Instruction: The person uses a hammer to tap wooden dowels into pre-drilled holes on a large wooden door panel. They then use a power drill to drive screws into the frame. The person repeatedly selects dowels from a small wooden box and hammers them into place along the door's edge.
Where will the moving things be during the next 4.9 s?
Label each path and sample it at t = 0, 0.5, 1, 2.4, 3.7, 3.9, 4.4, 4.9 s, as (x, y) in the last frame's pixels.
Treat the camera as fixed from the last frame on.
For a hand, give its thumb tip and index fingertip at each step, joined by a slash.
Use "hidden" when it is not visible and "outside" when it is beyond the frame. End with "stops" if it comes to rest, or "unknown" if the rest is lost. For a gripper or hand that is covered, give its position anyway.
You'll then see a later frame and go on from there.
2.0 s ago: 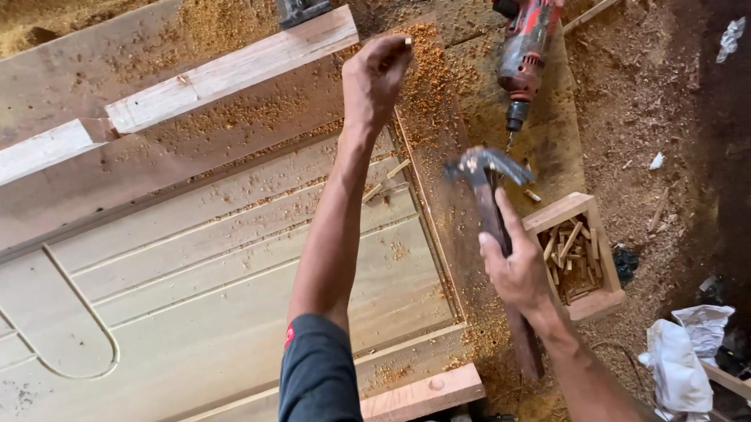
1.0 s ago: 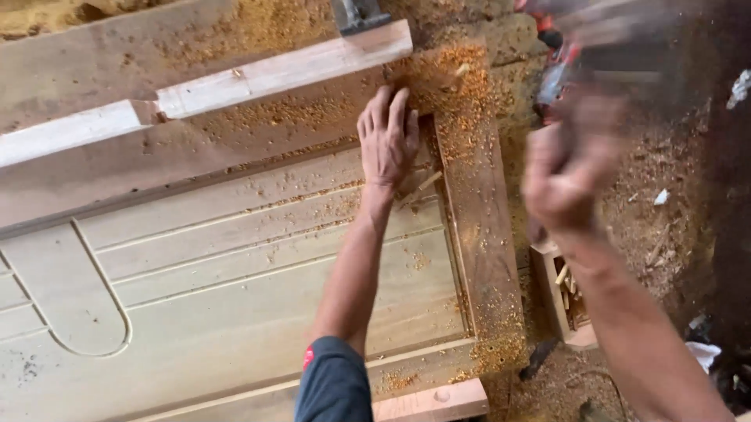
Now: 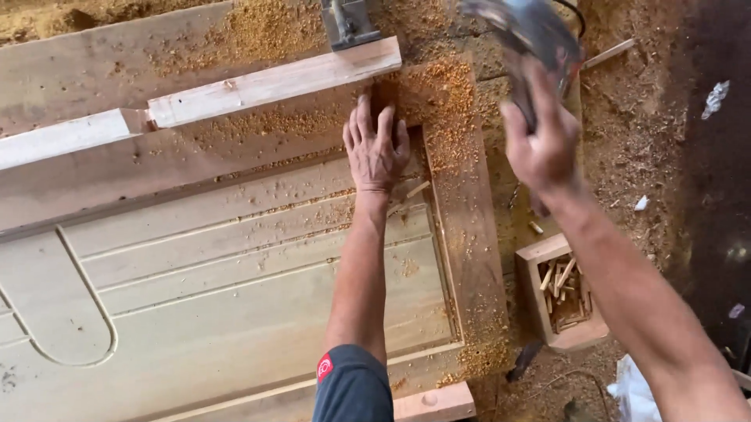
claw hammer with dark wooden handle: (530, 94) (511, 127) (512, 104) (497, 284) (494, 294) (509, 306) outside outside
short wooden dowel: (418, 189) (418, 189) (418, 189) hidden (418, 183) (428, 287) (485, 361) hidden
left hand: (400, 122)/(390, 107) (400, 120)/(389, 105) (399, 122)/(390, 109) (388, 204)/(382, 191) (435, 196)/(429, 187) (453, 289)/(441, 277) (488, 379)/(486, 363) (476, 353)/(481, 349)
right hand: (514, 104)/(521, 70) (481, 140)/(484, 105) (495, 121)/(511, 84) (478, 296)/(509, 268) (475, 301)/(506, 274) (493, 316)/(515, 278) outside outside

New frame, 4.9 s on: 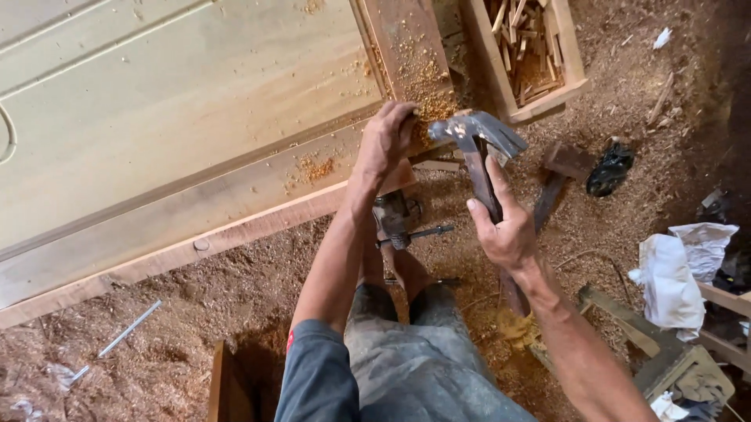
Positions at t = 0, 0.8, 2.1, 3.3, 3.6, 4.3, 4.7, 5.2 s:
claw hammer with dark wooden handle: (487, 190) (510, 161) (462, 108) (472, 144) (509, 205) (495, 254) (497, 284) (547, 286)
short wooden dowel: hidden hidden hidden hidden hidden outside outside (560, 12)
left hand: (415, 123)/(419, 113) (398, 122)/(393, 87) (366, 147)/(351, 114) (364, 145)/(345, 114) (305, 50)/(307, 46) outside outside (570, 3)/outside
right hand: (476, 205)/(489, 168) (496, 183)/(521, 164) (448, 139)/(455, 139) (451, 163)/(467, 170) (493, 216)/(487, 229) (481, 257)/(477, 271) (485, 283)/(482, 296) (533, 285)/(531, 288)

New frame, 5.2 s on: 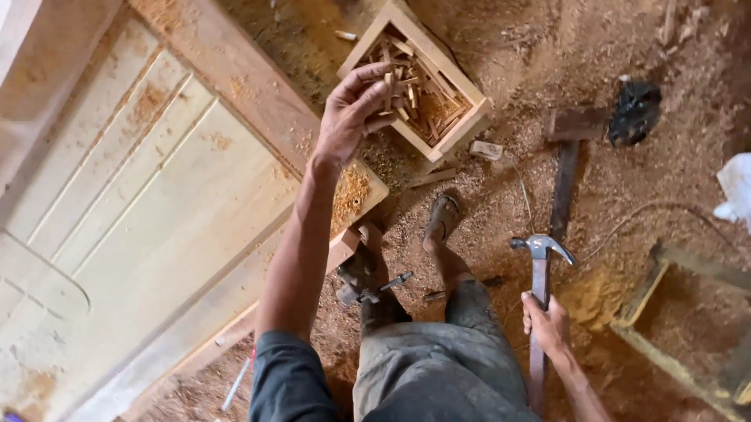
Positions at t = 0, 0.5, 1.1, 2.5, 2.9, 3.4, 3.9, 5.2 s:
claw hammer with dark wooden handle: (540, 293) (519, 280) (402, 258) (373, 238) (377, 223) (438, 234) (565, 337) (505, 277)
short wooden dowel: (388, 91) (341, 195) hidden hidden hidden hidden hidden hidden
left hand: (382, 91)/(387, 70) (349, 202)/(344, 191) (350, 210)/(352, 203) (315, 221)/(304, 207) (317, 222)/(304, 205) (329, 220)/(315, 197) (434, 258)/(439, 259) (302, 235)/(292, 222)
right hand: (524, 295)/(524, 298) (508, 286)/(516, 300) (406, 268)/(394, 247) (373, 246)/(370, 230) (379, 240)/(377, 220) (427, 255)/(436, 257) (544, 328)/(551, 336) (491, 291)/(501, 288)

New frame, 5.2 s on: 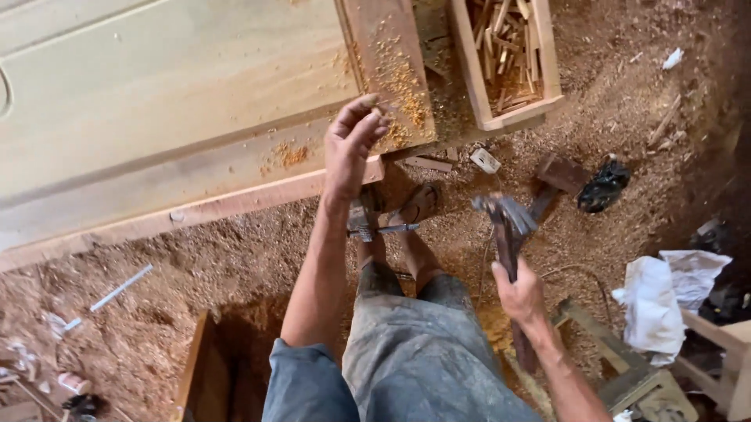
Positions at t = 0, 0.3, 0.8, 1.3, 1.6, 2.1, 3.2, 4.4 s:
claw hammer with dark wooden handle: (509, 258) (457, 181) (481, 220) (505, 319) (490, 335) (490, 331) (482, 330) (481, 327)
short wooden dowel: (378, 113) (369, 123) (372, 135) hidden hidden hidden hidden hidden
left hand: (384, 118)/(376, 100) (366, 129)/(372, 124) (367, 136)/(369, 125) (463, 57)/(456, 30) (518, 62)/(503, 65) (503, 69)/(500, 67) (530, 64)/(521, 35) (516, 47)/(518, 20)
right hand: (492, 265)/(498, 268) (443, 199)/(450, 194) (465, 232)/(471, 233) (491, 313)/(495, 320) (477, 327)/(478, 331) (480, 326)/(480, 332) (471, 326)/(474, 333) (472, 324)/(473, 333)

